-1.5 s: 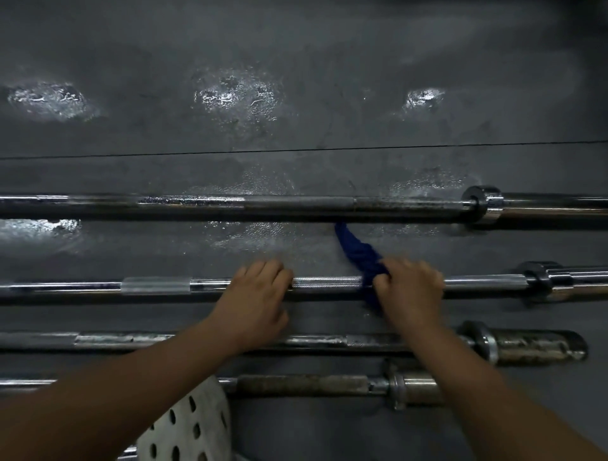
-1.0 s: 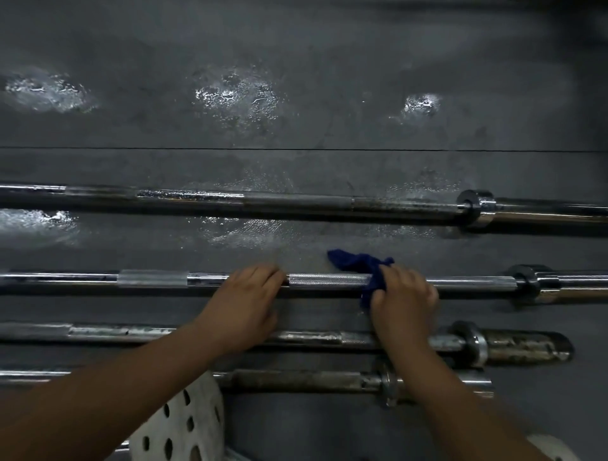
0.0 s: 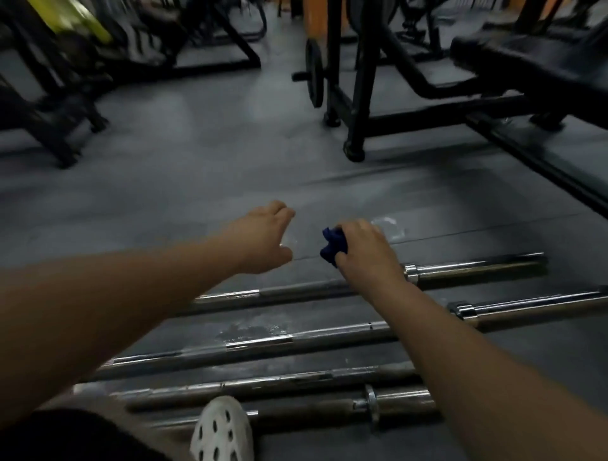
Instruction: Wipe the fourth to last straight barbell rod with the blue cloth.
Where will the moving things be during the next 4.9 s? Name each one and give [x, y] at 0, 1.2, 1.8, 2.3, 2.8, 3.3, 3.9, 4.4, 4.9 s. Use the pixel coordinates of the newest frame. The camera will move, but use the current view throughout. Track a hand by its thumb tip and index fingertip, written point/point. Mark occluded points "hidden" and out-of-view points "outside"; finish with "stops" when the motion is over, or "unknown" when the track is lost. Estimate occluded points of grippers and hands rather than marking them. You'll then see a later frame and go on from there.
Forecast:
blue cloth: [333, 245] [348, 319] [343, 322] [302, 308] [323, 313] [342, 317] [364, 298] [323, 306] [333, 323]
long straight chrome barbell: [152, 362] [209, 338] [208, 339] [209, 324] [208, 325] [208, 329] [207, 328] [206, 336] [202, 350]
left hand: [291, 249]/[291, 210] [300, 349]/[304, 328] [288, 350]/[292, 325] [272, 347]/[276, 319] [271, 356]/[275, 325] [275, 355]/[276, 324] [278, 348]/[277, 321] [275, 358]/[276, 330] [255, 366]/[254, 341]
right hand: [341, 249]/[335, 233] [356, 336]/[356, 325] [357, 342]/[350, 322] [302, 328]/[298, 314] [337, 316]/[334, 310] [337, 330]/[340, 322] [350, 313]/[353, 308] [326, 320]/[319, 316] [347, 329]/[343, 323]

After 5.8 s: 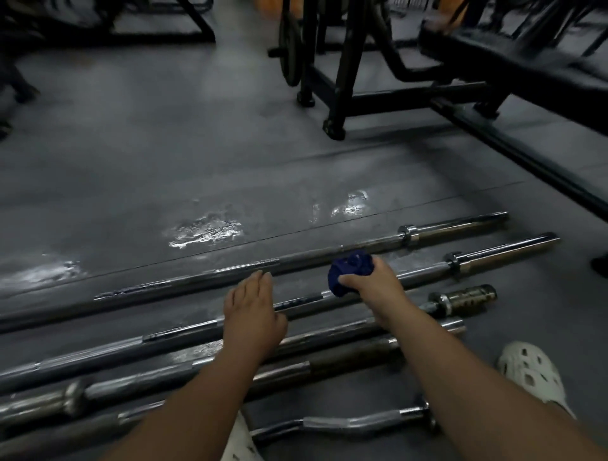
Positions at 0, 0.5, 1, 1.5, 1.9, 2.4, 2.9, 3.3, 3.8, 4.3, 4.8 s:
blue cloth: [349, 272] [307, 294] [296, 290] [319, 292] [284, 298] [296, 301] [305, 296] [306, 279] [276, 298] [249, 304] [285, 313]
long straight chrome barbell: [255, 316] [255, 316] [255, 316] [240, 316] [239, 317] [240, 317] [239, 314] [238, 298] [237, 303] [237, 320] [240, 323]
left hand: [280, 311]/[265, 270] [254, 340]/[230, 285] [258, 325]/[245, 290] [266, 336]/[249, 309] [260, 337]/[249, 317] [255, 337]/[249, 319] [263, 332]/[248, 307] [254, 309]/[245, 288] [256, 314]/[245, 292] [252, 340]/[245, 320] [255, 335]/[250, 320]
right hand: [338, 281]/[351, 261] [315, 305]/[311, 275] [303, 296]/[299, 276] [322, 300]/[323, 284] [289, 314]/[283, 299] [308, 313]/[300, 292] [318, 306]/[310, 286] [306, 293]/[304, 278] [292, 296]/[285, 287] [256, 311]/[252, 310] [298, 300]/[301, 306]

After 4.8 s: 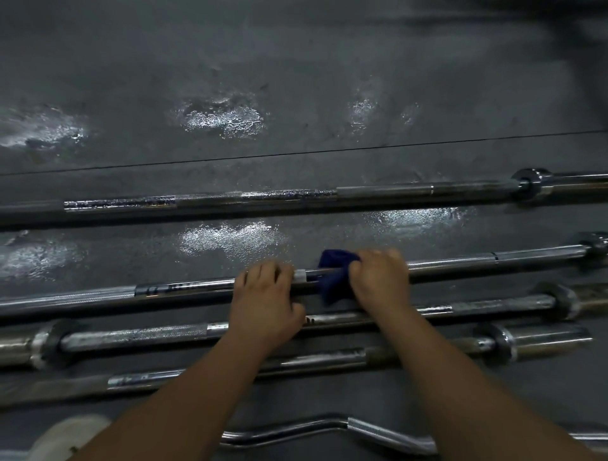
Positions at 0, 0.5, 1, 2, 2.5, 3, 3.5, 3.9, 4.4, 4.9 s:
blue cloth: [335, 273] [310, 282] [368, 278] [331, 247] [382, 246] [323, 250] [376, 231] [304, 253] [381, 251] [360, 264]
long straight chrome barbell: [273, 280] [275, 290] [274, 285] [271, 247] [271, 249] [271, 251] [271, 252] [269, 258] [273, 264] [271, 273]
left hand: [295, 306]/[286, 276] [293, 313]/[290, 288] [302, 304]/[296, 261] [285, 267]/[279, 240] [291, 275]/[284, 236] [295, 279]/[284, 239] [295, 279]/[286, 235] [293, 287]/[285, 248] [295, 298]/[288, 257] [295, 288]/[289, 263]
right hand: [359, 262]/[358, 266] [329, 262]/[333, 268] [392, 283]/[389, 262] [357, 239]/[353, 226] [386, 260]/[395, 250] [319, 257]/[322, 256] [380, 230]/[396, 228] [323, 256]/[322, 244] [363, 259]/[361, 248] [326, 273]/[322, 265]

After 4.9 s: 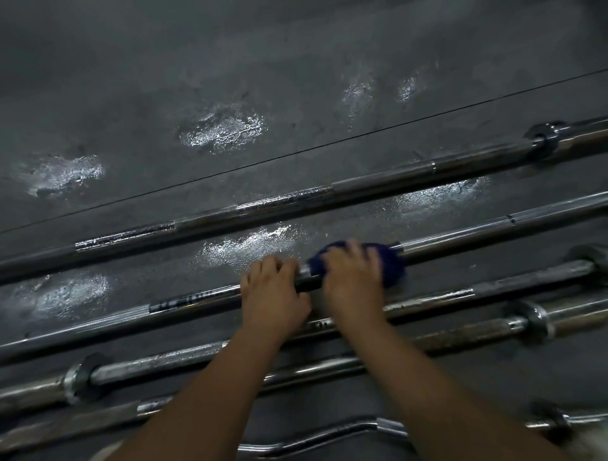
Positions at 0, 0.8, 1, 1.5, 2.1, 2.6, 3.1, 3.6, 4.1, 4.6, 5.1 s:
blue cloth: [366, 259] [328, 262] [383, 244] [344, 261] [363, 234] [353, 245] [338, 258] [387, 220] [361, 232] [343, 256] [348, 270]
long straight chrome barbell: [277, 281] [279, 286] [280, 285] [279, 285] [273, 255] [272, 250] [274, 259] [272, 255] [273, 258] [279, 278] [278, 285]
left hand: [303, 293]/[294, 268] [303, 309]/[295, 271] [301, 311]/[292, 271] [303, 317]/[292, 272] [295, 272]/[282, 242] [296, 276]/[278, 244] [293, 278]/[279, 247] [293, 284]/[282, 239] [292, 274]/[284, 245] [299, 315]/[288, 267] [294, 323]/[285, 275]
right hand: [332, 273]/[328, 266] [339, 250]/[329, 244] [404, 239]/[396, 227] [350, 255]/[355, 260] [371, 225]/[372, 217] [361, 239]/[369, 233] [358, 240]/[366, 227] [386, 240]/[380, 218] [355, 250]/[344, 236] [346, 247]/[341, 232] [376, 255]/[374, 246]

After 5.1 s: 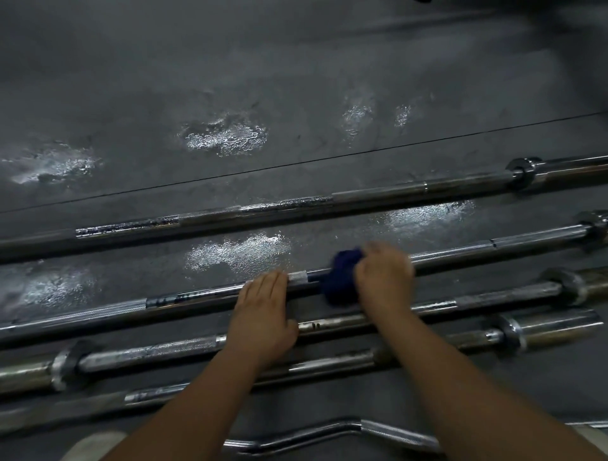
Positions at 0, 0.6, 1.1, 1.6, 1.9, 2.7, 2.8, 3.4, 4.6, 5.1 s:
blue cloth: [342, 276] [300, 275] [362, 270] [309, 267] [315, 265] [324, 275] [381, 245] [310, 261] [340, 253] [326, 262]
long straight chrome barbell: [275, 285] [275, 286] [276, 279] [272, 257] [272, 258] [273, 263] [274, 264] [273, 274] stops
left hand: [289, 322]/[282, 276] [293, 316]/[285, 274] [295, 307]/[286, 264] [289, 278]/[280, 242] [289, 280]/[282, 243] [292, 285]/[283, 251] [291, 287]/[282, 252] [292, 302]/[283, 258] [294, 300]/[284, 263] [289, 298]/[283, 259]
right hand: [370, 263]/[368, 255] [303, 300]/[295, 271] [338, 271]/[346, 268] [325, 257]/[323, 246] [330, 260]/[329, 248] [340, 260]/[339, 254] [387, 246]/[393, 230] [325, 277]/[306, 252] [342, 271]/[341, 258] [337, 261]/[335, 243]

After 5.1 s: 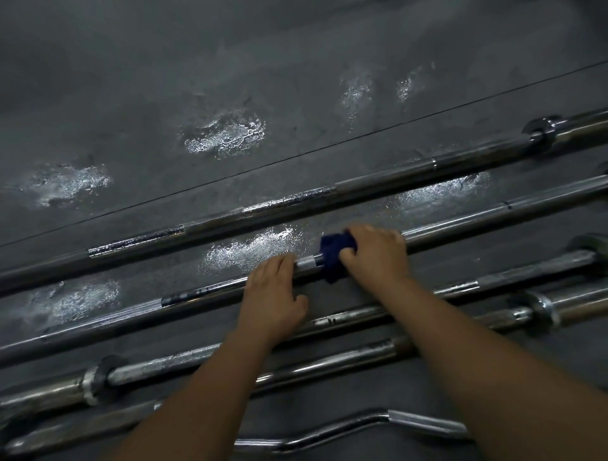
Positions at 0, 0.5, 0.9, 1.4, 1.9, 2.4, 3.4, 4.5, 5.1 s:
blue cloth: [335, 255] [362, 276] [398, 263] [342, 271] [379, 234] [351, 240] outside [298, 264] [247, 285]
long straight chrome barbell: [284, 272] [290, 296] [290, 294] [290, 294] [282, 260] [281, 264] outside [269, 275] [283, 274]
left hand: [301, 295]/[291, 256] [302, 304]/[300, 283] [297, 300]/[296, 286] [313, 314]/[297, 287] [304, 291]/[282, 257] [309, 299]/[284, 256] outside/[49, 443] [199, 308]/[182, 264] [196, 322]/[186, 291]
right hand: [346, 253]/[343, 234] [380, 261]/[377, 258] [412, 261]/[409, 254] [357, 292]/[347, 269] [389, 241]/[389, 222] [368, 253]/[356, 235] outside/[287, 409] [317, 251]/[319, 241] [256, 281]/[254, 269]

